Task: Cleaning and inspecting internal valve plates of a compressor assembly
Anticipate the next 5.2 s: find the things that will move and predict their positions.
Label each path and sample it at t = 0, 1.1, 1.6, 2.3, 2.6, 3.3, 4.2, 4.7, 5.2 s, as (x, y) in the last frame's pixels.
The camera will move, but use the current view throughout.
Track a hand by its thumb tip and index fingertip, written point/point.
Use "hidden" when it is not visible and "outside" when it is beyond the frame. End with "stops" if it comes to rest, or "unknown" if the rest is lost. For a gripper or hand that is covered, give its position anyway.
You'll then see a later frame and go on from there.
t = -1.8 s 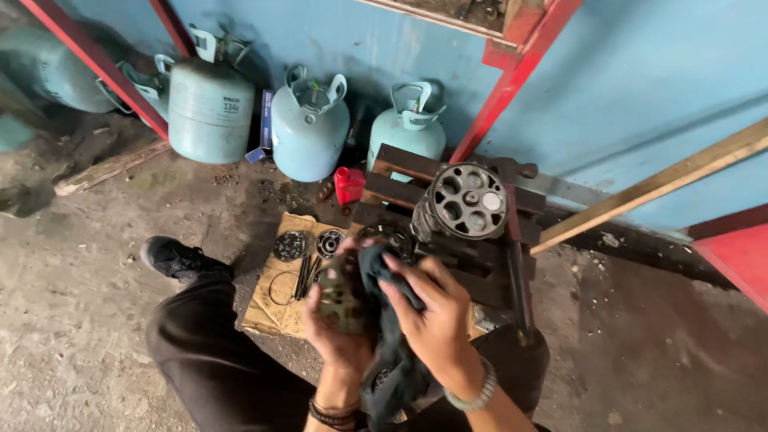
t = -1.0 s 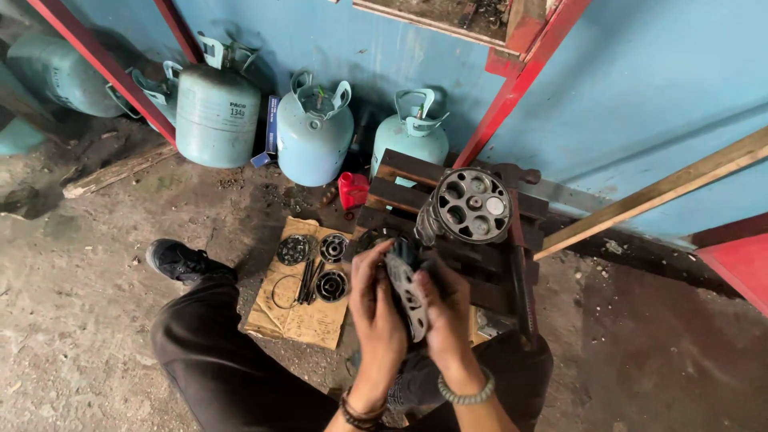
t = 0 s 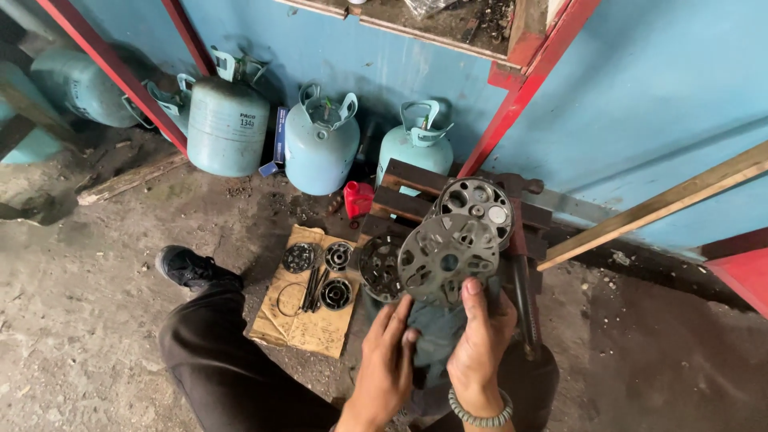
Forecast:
thin perforated metal valve plate: (448, 259) (460, 250) (366, 282) (373, 268) (383, 264) (432, 250) (400, 268) (407, 256) (370, 296)
dark green rag with yellow print: (432, 340) (398, 331) (393, 357) (396, 356) (401, 353) (393, 320) (383, 337) (379, 332) (385, 366)
left hand: (412, 332)/(411, 297) (360, 312)/(383, 291) (350, 291)/(365, 285) (352, 303)/(370, 285) (367, 306)/(377, 286) (355, 288)/(364, 270) (344, 290)/(363, 273) (333, 291)/(363, 290) (343, 288)/(366, 289)
right hand: (471, 285)/(466, 276) (464, 276)/(467, 273) (414, 304)/(363, 286) (364, 308)/(395, 235) (373, 303)/(408, 230) (425, 270)/(434, 259) (423, 289)/(389, 274) (440, 269)/(408, 256) (397, 301)/(364, 307)

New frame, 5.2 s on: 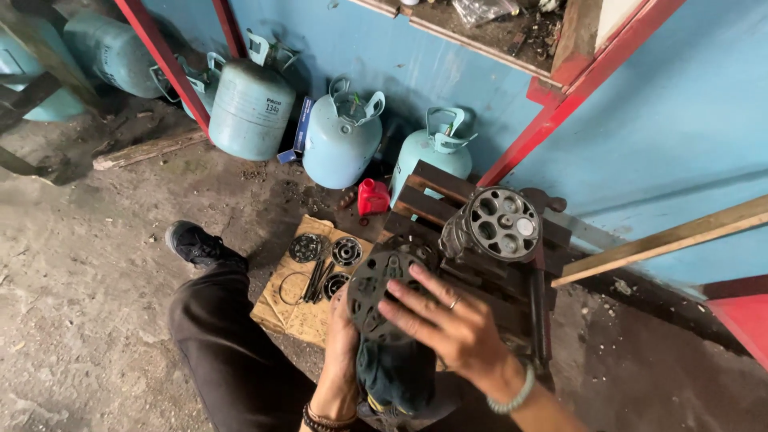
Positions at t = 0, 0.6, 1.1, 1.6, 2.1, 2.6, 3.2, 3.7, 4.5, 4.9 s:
thin perforated metal valve plate: (389, 295) (398, 326) (407, 286) (395, 282) (376, 269) (360, 270) (393, 302) (320, 244) (258, 241) (266, 265)
dark green rag with yellow print: (396, 366) (389, 317) (402, 358) (394, 356) (392, 344) (402, 344) (452, 379) (410, 296) (295, 296) (379, 171)
left hand: (360, 285)/(382, 288) (351, 282)/(366, 264) (388, 295)/(392, 280) (372, 290)/(378, 278) (349, 279)/(365, 286) (336, 281)/(357, 273) (363, 294)/(383, 285) (287, 253)/(308, 242) (251, 258)/(267, 257) (234, 260)/(249, 250)
right hand: (415, 302)/(383, 305) (426, 334)/(430, 334) (420, 274)/(425, 297) (474, 284)/(467, 291) (447, 328)/(451, 296) (429, 341)/(420, 337) (489, 374)/(481, 351) (430, 272)/(449, 282) (265, 199)/(247, 186) (329, 175)/(329, 172)

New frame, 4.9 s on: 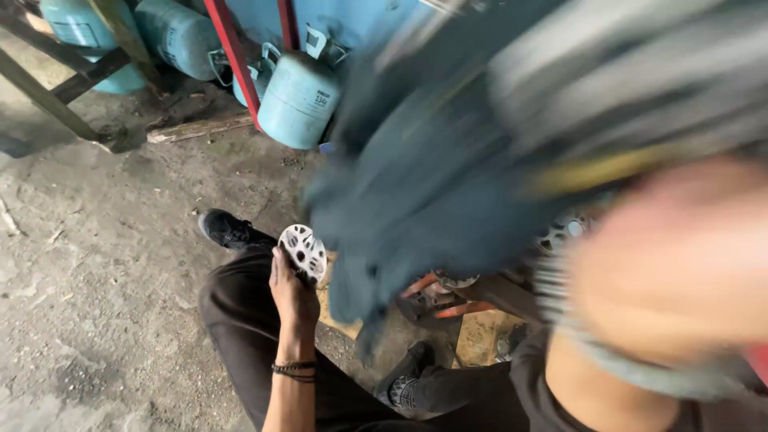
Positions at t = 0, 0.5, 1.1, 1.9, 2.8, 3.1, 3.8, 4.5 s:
thin perforated metal valve plate: (302, 253) (316, 272) (271, 340) (342, 286) (376, 299) (364, 298) (363, 307) (434, 296)
dark green rag with yellow print: (456, 168) (336, 259) (415, 251) (350, 320) (359, 333) (377, 324) (408, 358) (405, 350)
left hand: (275, 244)/(288, 237) (298, 257)/(306, 260) (262, 316)/(277, 301) (279, 287)/(345, 241) (331, 298)/(381, 262) (324, 294)/(373, 255) (313, 292)/(361, 256) (402, 353)/(392, 317)
right hand: (411, 166)/(406, 165) (338, 202)/(348, 239) (479, 227)/(447, 195) (348, 355)/(341, 337) (358, 363)/(354, 351) (377, 351)/(377, 341) (418, 375)/(413, 358) (404, 370)/(402, 348)

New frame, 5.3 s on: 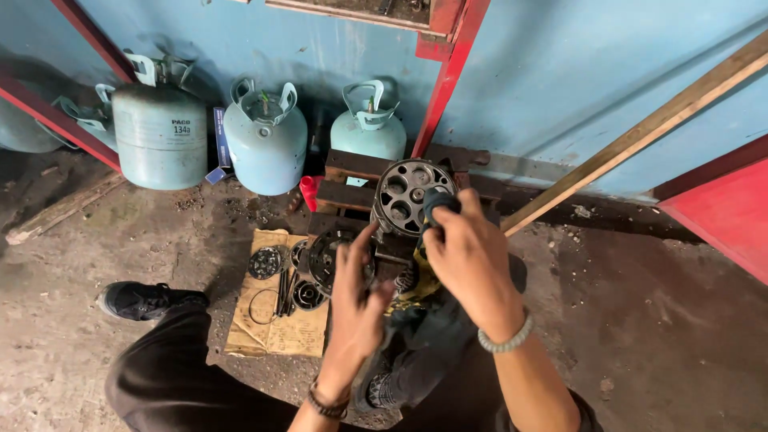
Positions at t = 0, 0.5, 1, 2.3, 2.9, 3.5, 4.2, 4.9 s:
thin perforated metal valve plate: (386, 260) (393, 289) (375, 314) (373, 270) (391, 256) (398, 252) (410, 289) (414, 289)
dark green rag with yellow print: (430, 264) (434, 260) (454, 286) (458, 290) (459, 290) (480, 248) stops
left hand: (397, 291)/(379, 225) (409, 284)/(379, 218) (369, 282)/(367, 279) (339, 254)/(344, 257) (355, 260)/(358, 258) (361, 261)/(363, 259) (373, 282)/(384, 274) (375, 287)/(383, 290)
right hand: (436, 227)/(439, 222) (449, 237)/(448, 236) (501, 277)/(490, 247) (468, 235)/(480, 226) (464, 248)/(467, 237) (442, 278)/(438, 263) (440, 303)/(442, 306) (450, 295)/(446, 287)

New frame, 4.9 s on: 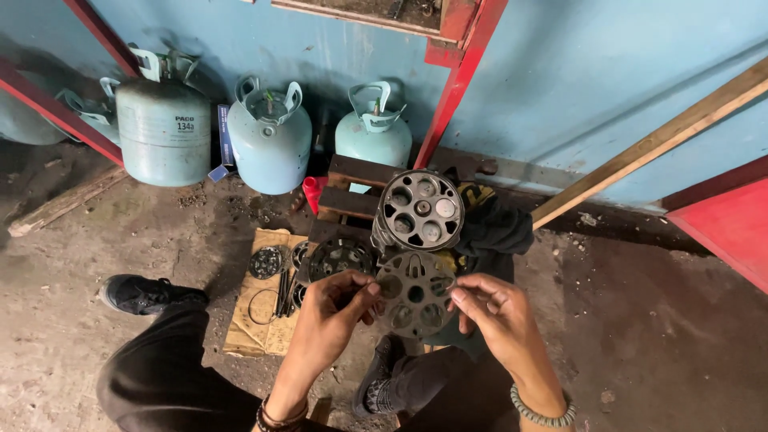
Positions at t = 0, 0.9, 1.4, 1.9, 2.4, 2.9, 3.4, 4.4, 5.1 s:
thin perforated metal valve plate: (415, 294) (420, 285) (420, 283) (418, 280) (421, 289) (427, 267) (419, 264) stops
left hand: (375, 292)/(383, 295) (373, 285)/(385, 267) (378, 278)/(387, 269) (377, 274)/(382, 263) (388, 270)/(395, 259) (394, 296)/(395, 282) (376, 274)/(384, 258) (398, 301)/(401, 292) (399, 297)/(401, 294)
right hand: (452, 302)/(448, 293) (459, 292)/(456, 281) (461, 288)/(454, 280) (468, 286)/(457, 272) (455, 295)/(450, 291) (459, 288)/(458, 280) (452, 291)/(445, 296) (452, 291)/(453, 285) (463, 290)/(453, 279)

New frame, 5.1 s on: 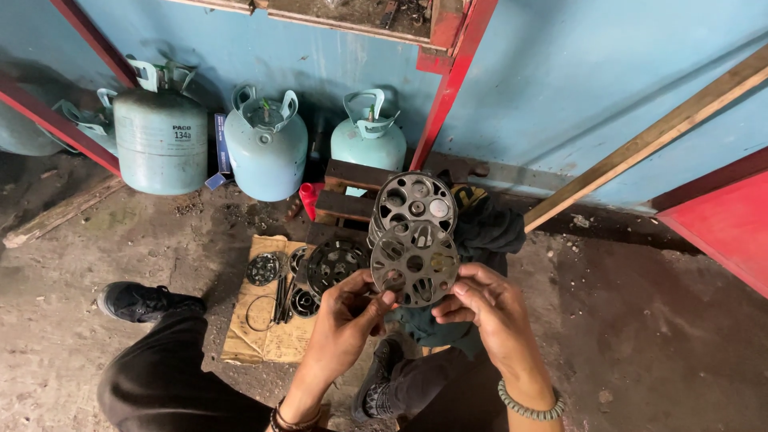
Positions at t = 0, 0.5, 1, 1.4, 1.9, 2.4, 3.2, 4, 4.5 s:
left hand: (393, 297)/(396, 295) (397, 302)/(397, 291) (406, 312)/(401, 280) (410, 310)/(404, 279) (392, 288)/(390, 259) (380, 270)/(386, 252) (380, 270)/(383, 245) (370, 265)/(372, 247) (374, 261)/(376, 248)
right hand: (456, 289)/(446, 279) (439, 298)/(443, 292) (436, 298)/(437, 289) (430, 307)/(428, 287) (450, 285)/(447, 267) (462, 275)/(462, 246) (462, 279)/(464, 254) (459, 275)/(465, 278) (459, 277)/(471, 284)

